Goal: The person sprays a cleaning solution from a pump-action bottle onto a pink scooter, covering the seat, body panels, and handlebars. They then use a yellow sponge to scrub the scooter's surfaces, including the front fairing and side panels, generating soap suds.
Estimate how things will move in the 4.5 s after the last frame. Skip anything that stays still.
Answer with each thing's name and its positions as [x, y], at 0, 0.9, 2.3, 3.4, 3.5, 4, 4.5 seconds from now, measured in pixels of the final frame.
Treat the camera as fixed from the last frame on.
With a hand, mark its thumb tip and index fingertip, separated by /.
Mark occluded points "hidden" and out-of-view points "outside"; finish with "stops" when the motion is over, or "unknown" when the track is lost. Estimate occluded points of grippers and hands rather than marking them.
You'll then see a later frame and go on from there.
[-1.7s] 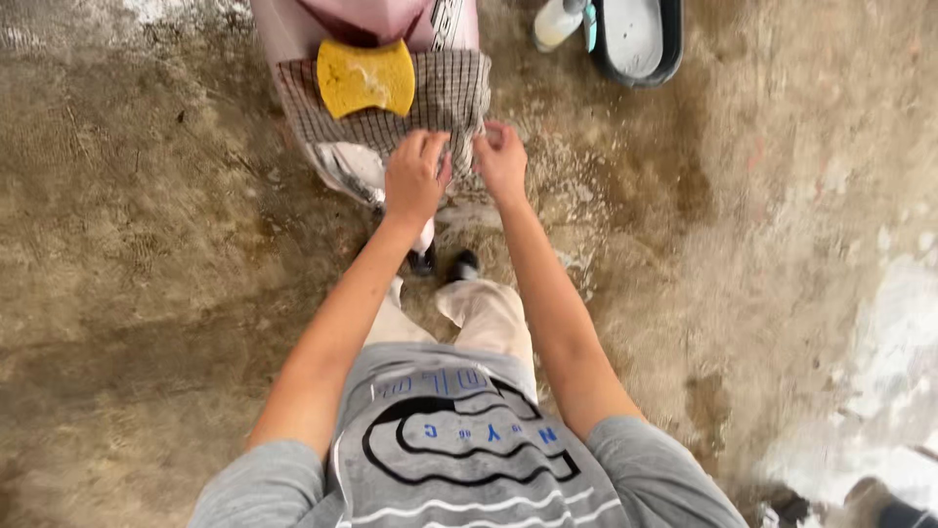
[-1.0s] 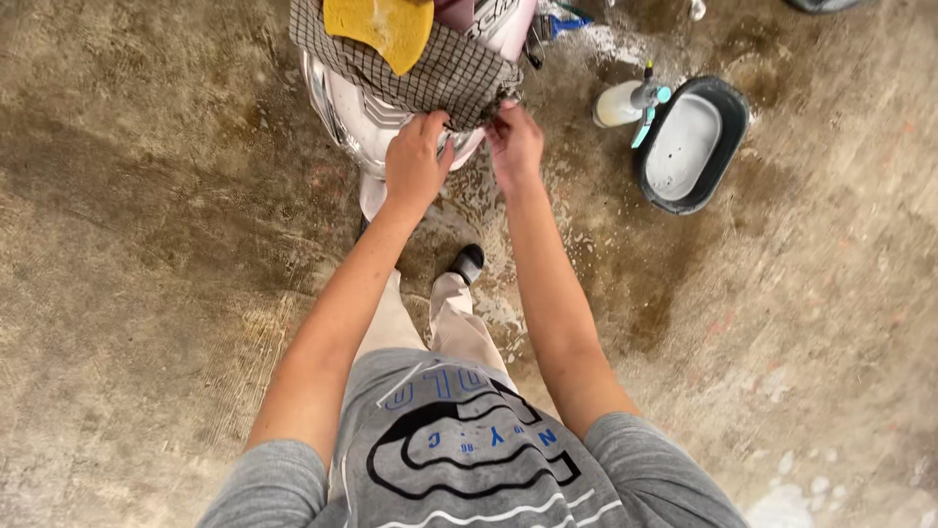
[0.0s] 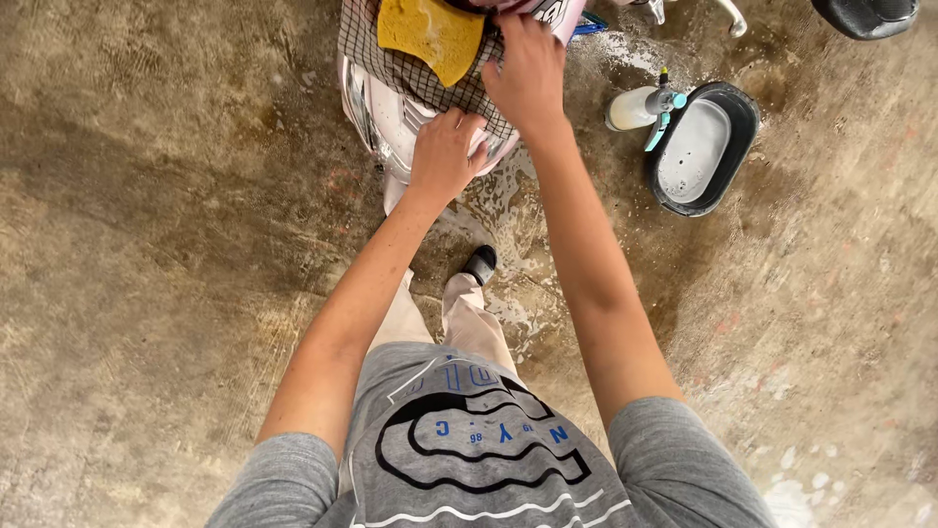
yellow sponge: [431, 34] [453, 140] [435, 139] [407, 147] [428, 148] [469, 131] [384, 100]
checkered cloth: [425, 82] [446, 60] [459, 55] stops
left hand: [482, 145]/[478, 125] [393, 98]/[396, 84] [360, 141]/[379, 105] [378, 149]/[382, 100] [383, 153]/[382, 103] [381, 133]/[384, 100] [352, 125]/[343, 93]
right hand: [489, 66]/[500, 10] [438, 170]/[463, 132] [420, 146]/[437, 144] [392, 164]/[408, 149] [422, 151]/[439, 143] [446, 145]/[462, 135] [372, 135]/[368, 116]

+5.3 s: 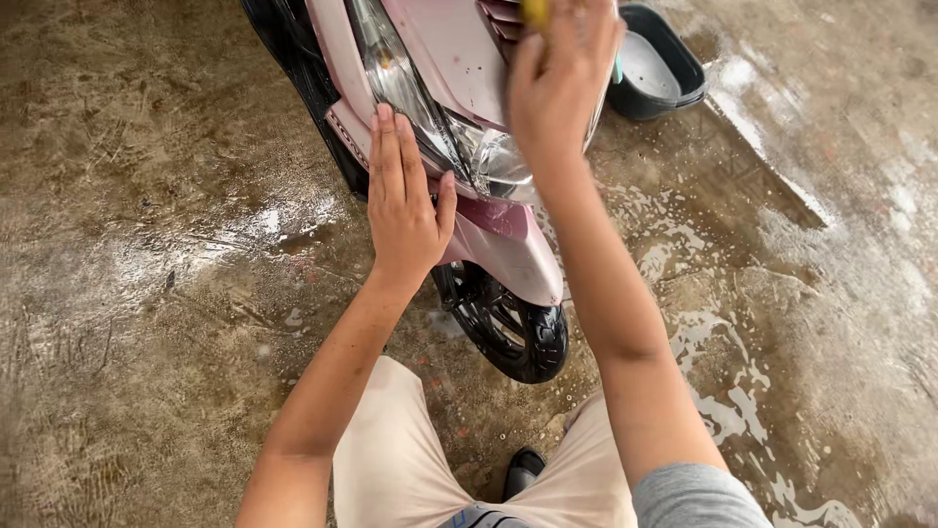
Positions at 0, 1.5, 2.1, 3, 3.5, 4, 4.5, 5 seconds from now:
yellow sponge: [535, 13] [596, 60] [470, 107] [441, 90] [467, 166] [525, 153] [484, 116] [390, 101]
left hand: [448, 172]/[401, 120] [521, 209]/[474, 137] [501, 220]/[424, 139] [491, 264]/[419, 134] [461, 152]/[361, 45] [457, 141]/[363, 45] [450, 169]/[374, 67] [399, 184]/[365, 111]
right hand: [536, 46]/[546, 6] [626, 40]/[627, 21] [456, 161]/[449, 122] [462, 145]/[450, 105] [483, 177]/[467, 151] [521, 155]/[510, 127] [479, 146]/[469, 92] [407, 133]/[373, 87]

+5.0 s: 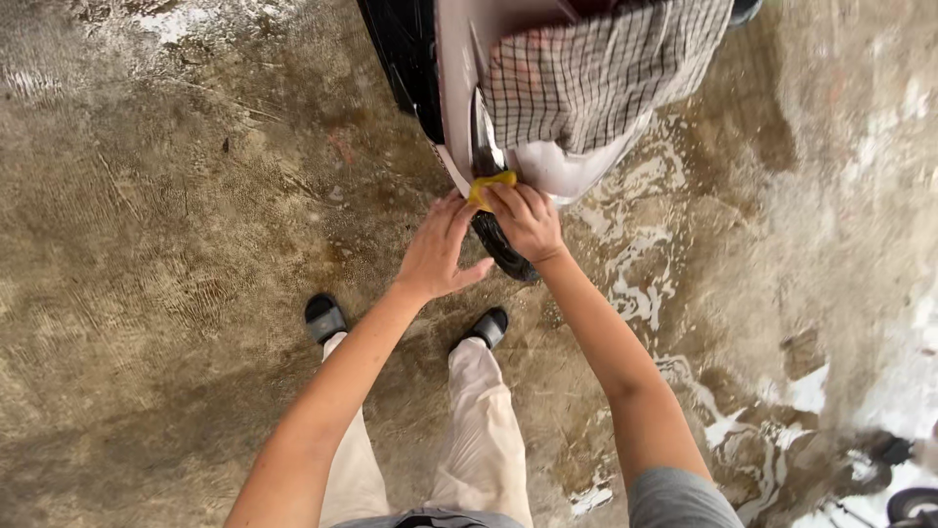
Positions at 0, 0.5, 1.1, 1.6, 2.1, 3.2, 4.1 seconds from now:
yellow sponge: [491, 189] [537, 205] [577, 284] [564, 264] [508, 270] [536, 175] [538, 181]
left hand: [492, 259]/[477, 199] [511, 246]/[487, 178] [501, 261]/[493, 222] [559, 290]/[546, 250] [502, 279]/[516, 250] [476, 252]/[475, 241] [485, 248]/[483, 238]
right hand: [496, 207]/[484, 185] [544, 218]/[537, 197] [576, 281]/[583, 262] [583, 274]/[593, 232] [482, 301]/[515, 244] [522, 180]/[542, 172] [528, 190]/[541, 183]

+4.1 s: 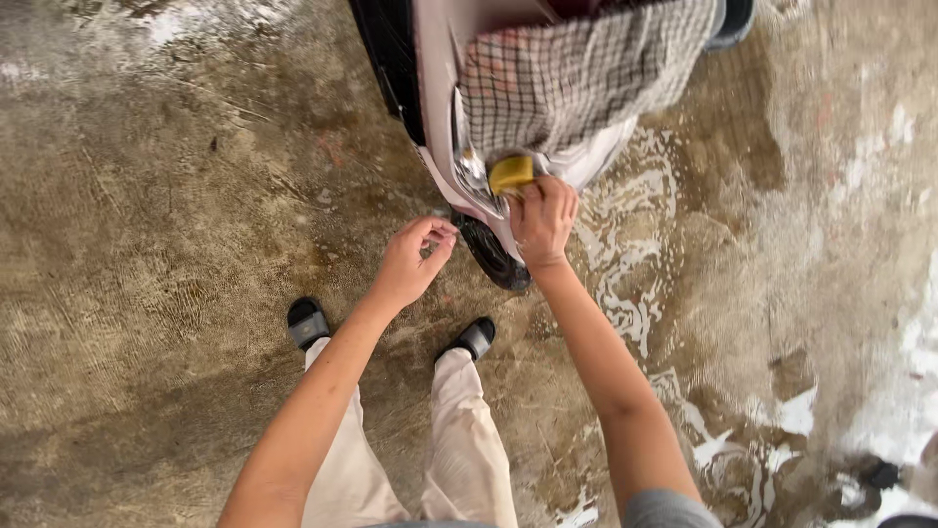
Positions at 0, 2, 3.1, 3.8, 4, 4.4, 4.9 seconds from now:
yellow sponge: [511, 175] [529, 192] [436, 125] [432, 102] [423, 80] outside [475, 35]
checkered cloth: [580, 79] [580, 79] [580, 79] [580, 79] [580, 79] [609, 47] [623, 45]
left hand: [454, 242]/[453, 232] [522, 219]/[519, 214] [416, 199]/[416, 177] [430, 126]/[413, 81] [435, 116]/[406, 63] [467, 29]/[470, 5] [442, 43]/[450, 10]
right hand: [500, 184]/[514, 176] [539, 195]/[534, 179] [439, 159]/[439, 130] [427, 142]/[463, 118] [418, 133]/[446, 97] [492, 66]/[509, 26] [515, 17]/outside

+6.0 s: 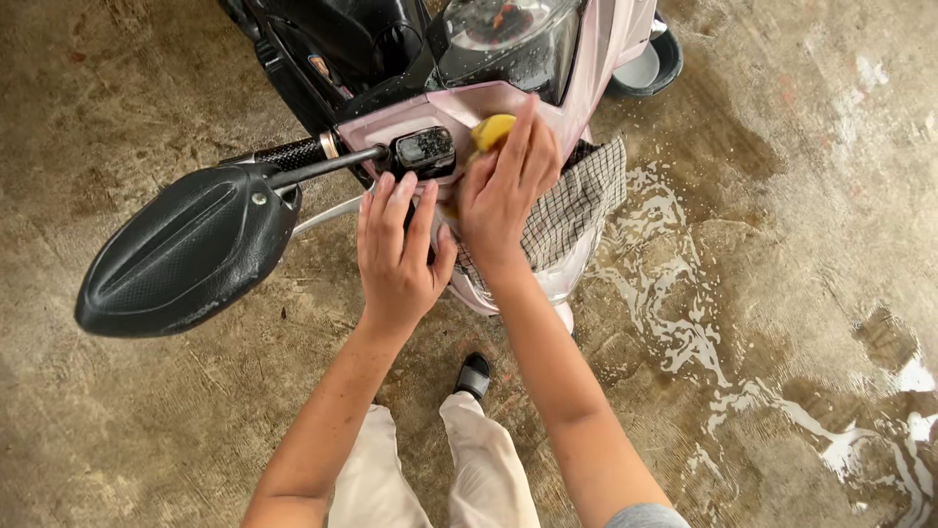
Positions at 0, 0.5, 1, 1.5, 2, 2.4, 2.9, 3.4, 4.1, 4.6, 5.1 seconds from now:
yellow sponge: [495, 133] [496, 107] [440, 101] [408, 124] [421, 123] [445, 126] [524, 148] [488, 221] [458, 281] [487, 288] [482, 288]
left hand: [440, 224]/[432, 184] [438, 215]/[426, 180] [440, 210]/[427, 179] [432, 210]/[429, 174] [435, 211]/[433, 180] [437, 207]/[425, 183] [418, 228]/[429, 207] [389, 249]/[388, 227] [382, 280]/[385, 269] [326, 254]/[320, 228] [348, 252]/[344, 235]
right hand: [495, 146]/[531, 103] [497, 148]/[507, 106] [476, 130]/[461, 85] [445, 149]/[406, 116] [467, 145]/[426, 118] [469, 173]/[454, 139] [520, 164]/[546, 132] [408, 201]/[413, 189] [452, 291]/[470, 273] [483, 295]/[503, 285] [470, 290]/[494, 288]

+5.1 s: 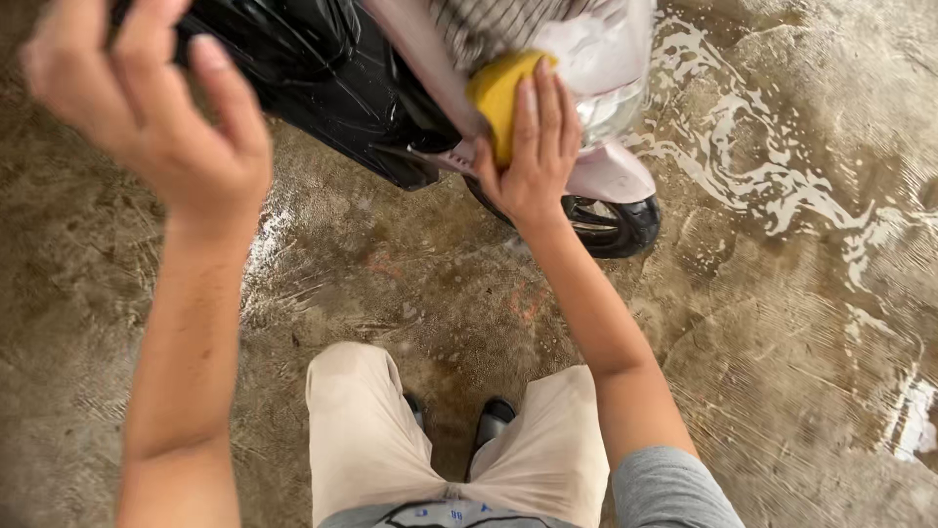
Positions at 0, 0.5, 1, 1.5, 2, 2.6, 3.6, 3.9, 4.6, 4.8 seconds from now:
yellow sponge: [507, 100] [492, 129] [423, 64] outside [504, 129] [517, 133] [546, 163] [538, 154] [404, 133] [478, 154]
left hand: [214, 41]/outside [443, 186]/[429, 153] [393, 116]/[341, 60] [402, 180]/[380, 138] [470, 199]/[454, 145] [492, 183]/[450, 131] [476, 202]/[453, 149] [457, 209]/[439, 162] [424, 209]/[402, 172] [440, 212]/[421, 173]
right hand: [489, 121]/[527, 80] [462, 161]/[499, 134] [373, 8]/outside [388, 34]/outside [506, 135]/[524, 101] [534, 136]/[564, 99] [547, 173]/[558, 154] [530, 160]/[567, 126] [415, 160]/[397, 139] [471, 174]/[466, 160]

